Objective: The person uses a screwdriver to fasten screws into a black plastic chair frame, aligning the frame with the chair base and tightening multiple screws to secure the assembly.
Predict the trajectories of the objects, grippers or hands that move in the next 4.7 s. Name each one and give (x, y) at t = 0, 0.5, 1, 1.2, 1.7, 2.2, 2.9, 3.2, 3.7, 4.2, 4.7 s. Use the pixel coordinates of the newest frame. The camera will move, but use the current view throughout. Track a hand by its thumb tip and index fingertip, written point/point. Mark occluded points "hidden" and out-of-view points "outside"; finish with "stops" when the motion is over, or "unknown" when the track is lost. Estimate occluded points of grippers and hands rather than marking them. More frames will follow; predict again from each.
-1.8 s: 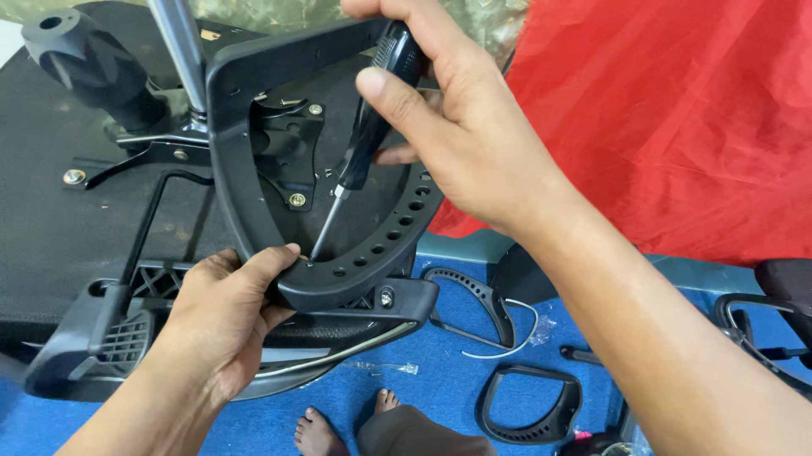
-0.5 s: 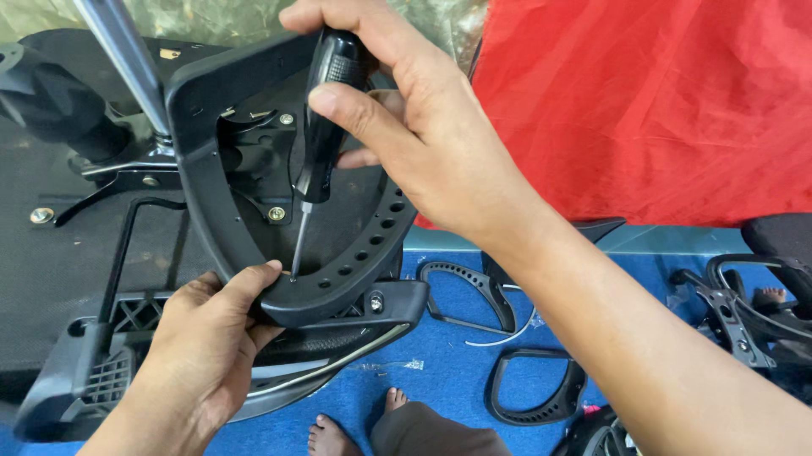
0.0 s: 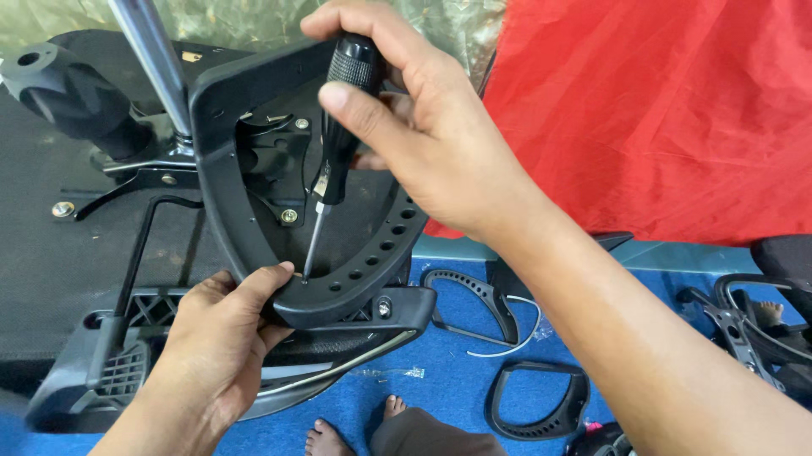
right hand: (331, 102)/(314, 22) (336, 100)/(309, 16) (338, 108)/(322, 31) (346, 108)/(326, 28) (360, 122)/(341, 38) (346, 128)/(343, 27) (347, 127)/(342, 41) (306, 129)/(319, 36) (334, 133)/(329, 9) (327, 143)/(324, 29) (324, 146)/(307, 25)

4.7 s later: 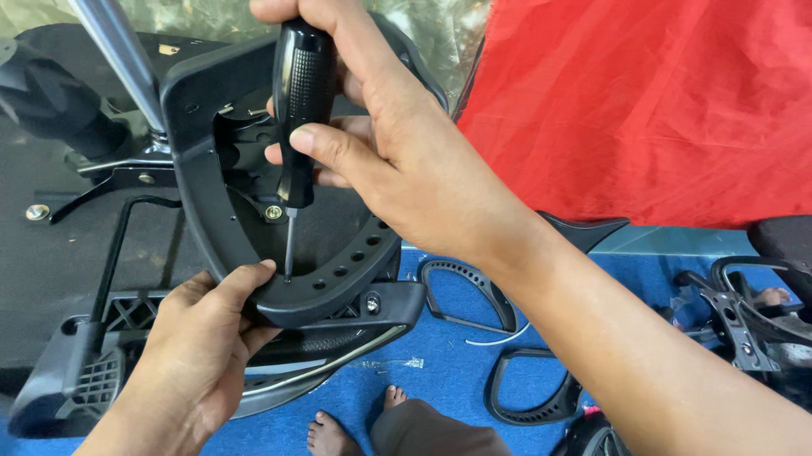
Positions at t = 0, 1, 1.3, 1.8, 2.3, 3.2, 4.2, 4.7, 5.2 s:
black-handled screwdriver: (298, 152) (294, 146) (336, 154) (404, 123) (456, 137) (458, 158) (461, 177) (453, 188) (476, 175)
black plastic perforated armrest frame: (364, 251) (362, 252) (367, 247) (369, 248) (374, 247) (379, 242) (379, 219) (368, 223) (376, 235)
small silver screw: (288, 280) (290, 276) (289, 275) (207, 221) stops
left hand: (262, 266)/(267, 271) (262, 263)/(267, 267) (262, 262)/(267, 267) (267, 256)/(270, 270) (268, 253)/(274, 261) (215, 252)/(266, 262) (269, 211)/(274, 215) (303, 225)/(305, 223) (286, 240)/(290, 233)
right hand: (300, 140)/(277, 9) (297, 145)/(285, 10) (304, 141)/(344, 41) (443, 122)/(445, 126) (427, 158)/(435, 170) (427, 180)/(422, 151) (431, 188)/(428, 165) (423, 197)/(421, 177) (445, 195)/(458, 152)

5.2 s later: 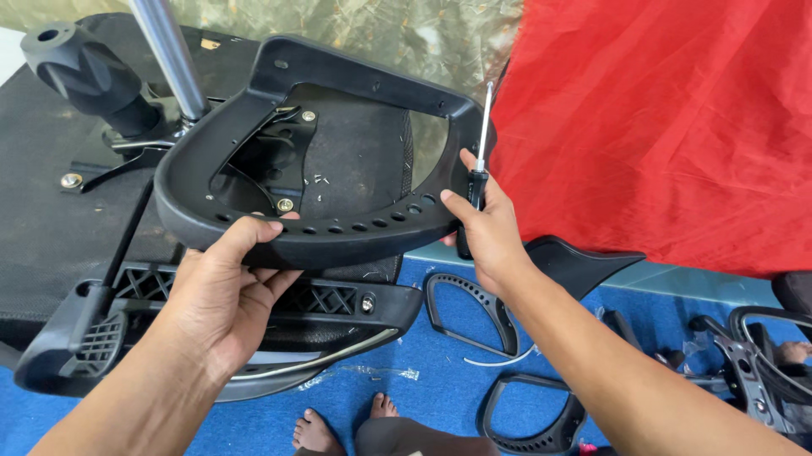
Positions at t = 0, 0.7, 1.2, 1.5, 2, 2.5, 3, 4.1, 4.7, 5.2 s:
black-handled screwdriver: (478, 180) (471, 187) (472, 191) (472, 190) (472, 190) (474, 192) (480, 182) (482, 166) (469, 158) (444, 181)
black plastic perforated armrest frame: (368, 229) (355, 235) (351, 238) (351, 237) (352, 236) (356, 236) (379, 228) (376, 233) (356, 233) (365, 234)
left hand: (272, 223)/(279, 217) (239, 205)/(269, 226) (276, 237)/(275, 229) (278, 229)/(279, 231) (275, 229)/(282, 225) (304, 274)/(291, 313) (333, 266)/(294, 235) (335, 303)/(291, 270) (304, 311)/(256, 282) (312, 331)/(261, 290)
right hand: (444, 197)/(463, 155) (443, 216)/(448, 170) (443, 221)/(459, 165) (443, 220)/(457, 168) (440, 220)/(446, 174) (441, 219)/(453, 170) (444, 209)/(464, 148) (443, 198)/(460, 122) (429, 193)/(446, 116) (411, 210)/(411, 150)

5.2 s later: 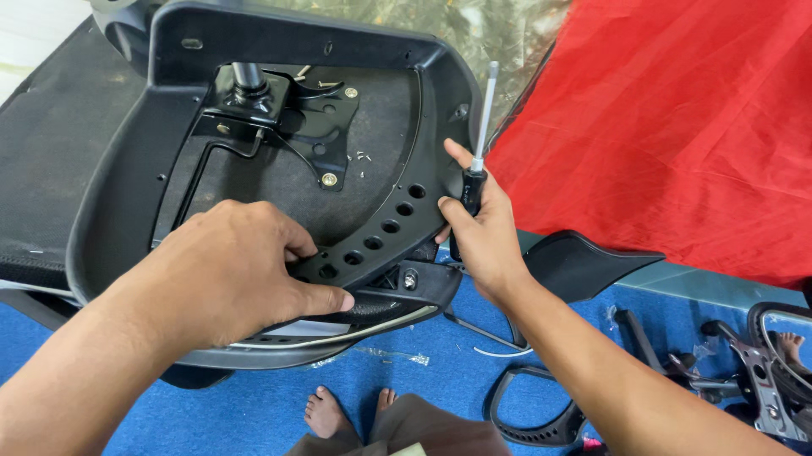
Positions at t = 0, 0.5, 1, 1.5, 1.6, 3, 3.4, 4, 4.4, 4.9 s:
black-handled screwdriver: (476, 175) (450, 132) (362, 149) (354, 156) (353, 151) (343, 212) (342, 214) (350, 212) (347, 212) (400, 167)
black plastic perforated armrest frame: (397, 220) (414, 220) (412, 236) (412, 235) (409, 234) (378, 270) (376, 272) (373, 268) (373, 266) (394, 230)
small silver screw: hidden hidden hidden (363, 178) hidden hidden hidden (344, 250) stops
left hand: (345, 306)/(297, 265) (373, 296)/(318, 264) (387, 304)/(334, 278) (389, 306)/(327, 271) (383, 306)/(324, 270) (357, 303)/(326, 282) (362, 299)/(339, 279) (361, 302)/(343, 277) (359, 298)/(330, 267) (357, 301)/(315, 262)
right hand: (442, 202)/(446, 143) (438, 152)/(436, 143) (375, 176)/(377, 166) (367, 177)/(367, 164) (364, 176)/(365, 166) (341, 243)/(361, 231) (343, 249)/(351, 235) (349, 251)/(354, 239) (347, 249)/(353, 234) (433, 211)/(396, 163)

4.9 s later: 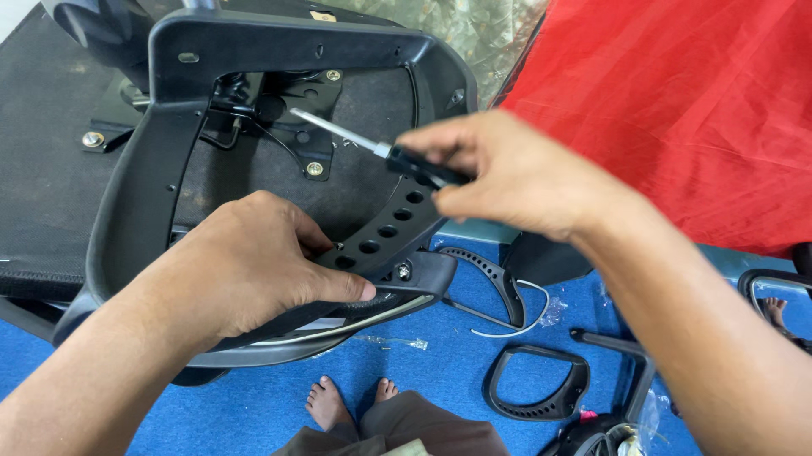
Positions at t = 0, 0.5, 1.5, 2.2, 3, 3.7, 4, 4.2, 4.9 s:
black-handled screwdriver: (400, 157) (414, 96) (411, 115) (389, 118) (392, 118) (397, 114) (398, 113) (402, 106) (358, 197)
black plastic perforated armrest frame: (395, 224) (394, 226) (391, 226) (391, 228) (393, 227) (393, 226) (393, 227) (392, 227) (373, 257)
left hand: (360, 301)/(313, 260) (358, 304)/(314, 273) (358, 304)/(314, 273) (356, 304)/(310, 269) (357, 306)/(320, 261) (365, 304)/(328, 248) (362, 278)/(324, 255) (335, 251)/(331, 250) (321, 241)/(316, 246)
right hand: (435, 203)/(395, 153) (442, 55)/outside (429, 66)/outside (402, 68)/outside (405, 68)/(408, 0) (409, 62)/(418, 4) (414, 55)/outside (419, 52)/outside (342, 228)/(352, 218)

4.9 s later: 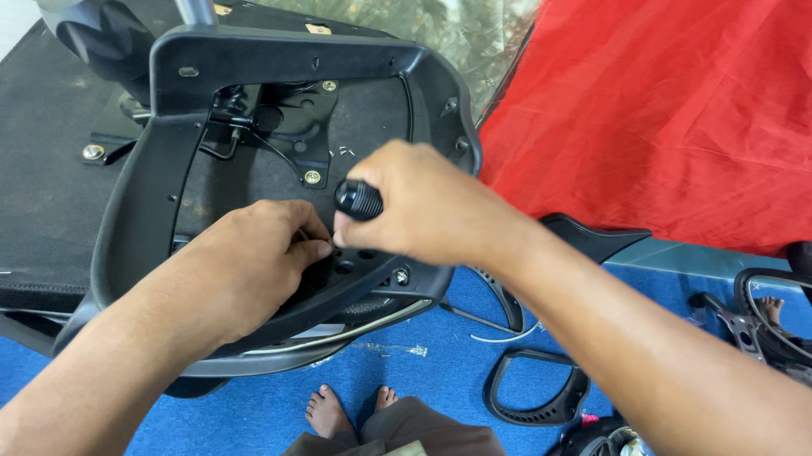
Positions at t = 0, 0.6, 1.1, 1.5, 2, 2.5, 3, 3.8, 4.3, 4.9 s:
black-handled screwdriver: (359, 200) (351, 199) (349, 221) (352, 218) (354, 218) (359, 218) (441, 211) (412, 128) (406, 129) (413, 124)
black plastic perforated armrest frame: (374, 260) (372, 261) (369, 269) (369, 269) (368, 271) (369, 271) (393, 232) stops
left hand: (323, 244)/(318, 249) (322, 254)/(314, 259) (374, 308)/(335, 283) (372, 307)/(330, 281) (371, 306)/(329, 281) (372, 309)/(325, 283) (370, 312)/(311, 261) (367, 308)/(316, 270) (362, 286)/(315, 271) (330, 258)/(324, 258)
right hand: (344, 231)/(354, 220) (337, 243)/(340, 239) (341, 244)/(368, 236) (336, 248)/(356, 234) (338, 256)/(354, 243) (342, 261)/(356, 248) (382, 197)/(373, 182) (423, 66)/outside (417, 74)/outside (425, 63)/outside

